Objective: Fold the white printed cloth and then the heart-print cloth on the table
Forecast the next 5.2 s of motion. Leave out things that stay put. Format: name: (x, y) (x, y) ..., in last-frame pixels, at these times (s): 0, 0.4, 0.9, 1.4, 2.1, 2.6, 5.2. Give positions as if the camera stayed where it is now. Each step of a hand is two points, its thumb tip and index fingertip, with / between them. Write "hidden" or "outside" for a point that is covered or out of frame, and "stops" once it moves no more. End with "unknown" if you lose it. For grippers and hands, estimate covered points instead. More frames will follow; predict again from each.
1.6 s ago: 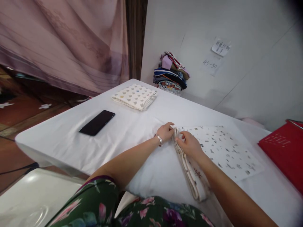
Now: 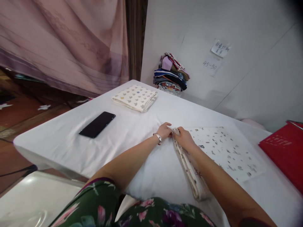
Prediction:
white printed cloth: (216, 156) (216, 156) (217, 155) (216, 154) (206, 148) (204, 143) (184, 135)
right hand: (175, 133)/(176, 132) (177, 135)/(173, 133) (179, 135)/(174, 131) (178, 134)/(174, 134) (176, 136)/(173, 135) (175, 135)/(173, 134) (215, 120)/(216, 120)

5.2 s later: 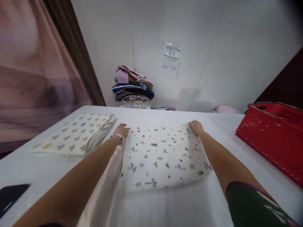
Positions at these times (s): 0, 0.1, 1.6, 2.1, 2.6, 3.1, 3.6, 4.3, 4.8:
white printed cloth: (164, 153) (163, 153) (175, 156) (175, 168) (169, 163) (168, 164) (164, 161) (162, 161) (155, 162)
right hand: (189, 125)/(191, 123) (189, 125)/(190, 123) (219, 158)/(217, 152) unknown

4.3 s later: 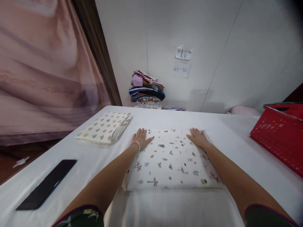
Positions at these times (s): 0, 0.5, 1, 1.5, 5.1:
white printed cloth: (171, 156) (165, 156) (168, 157) (172, 155) (180, 160)
left hand: (152, 138)/(146, 131) (151, 137)/(145, 130) (152, 137)/(145, 130) (153, 141)/(148, 131) (129, 183)/(128, 186)
right hand: (188, 135)/(190, 130) (175, 136)/(177, 129) (190, 134)/(193, 129) (201, 151)/(201, 142) (234, 178)/(234, 165)

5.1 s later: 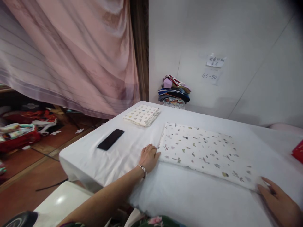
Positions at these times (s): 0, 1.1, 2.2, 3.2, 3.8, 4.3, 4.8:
white printed cloth: (201, 151) (200, 148) (187, 146) (188, 147) (187, 147) (187, 146) (191, 145)
left hand: (159, 152)/(158, 155) (179, 148)/(172, 137) (177, 131)/(170, 125) (177, 131)/(171, 125) unknown
right hand: (259, 184)/(261, 174) (220, 161)/(219, 152) (200, 134)/(203, 130) (214, 133)/(219, 130) (202, 131)/(203, 127) (211, 137)/(214, 133) (228, 148)/(230, 144)

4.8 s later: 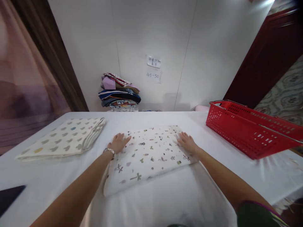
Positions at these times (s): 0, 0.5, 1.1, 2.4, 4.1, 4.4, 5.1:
left hand: (131, 139)/(125, 135) (135, 170)/(132, 156) (140, 189)/(139, 168) (132, 180)/(128, 164) (131, 182)/(128, 163) stops
right hand: (178, 140)/(179, 134) (185, 152)/(185, 145) (171, 172)/(169, 156) (143, 137)/(146, 130) unknown

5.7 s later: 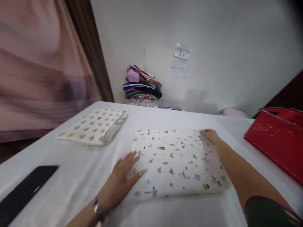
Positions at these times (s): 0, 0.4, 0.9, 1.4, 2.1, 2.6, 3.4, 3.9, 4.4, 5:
white printed cloth: (174, 158) (174, 158) (169, 161) (169, 160) (170, 160) (169, 159) (172, 158) (181, 165) (178, 174) (174, 180)
left hand: (139, 171)/(139, 156) (143, 131)/(143, 128) (140, 129)/(140, 131) (140, 129)/(140, 132) (151, 133)/(150, 128) (153, 139)/(149, 130) (147, 164)/(146, 150) (129, 174)/(128, 169) (123, 181)/(125, 182) (127, 182)/(129, 178)
right hand: (201, 132)/(202, 133) (202, 130)/(203, 130) (200, 131)/(199, 130) (200, 133)/(199, 133) (196, 131)/(195, 125) (187, 138)/(187, 130) (193, 162)/(192, 151) (179, 191)/(176, 171) (134, 197)/(135, 191) (126, 203)/(128, 193)

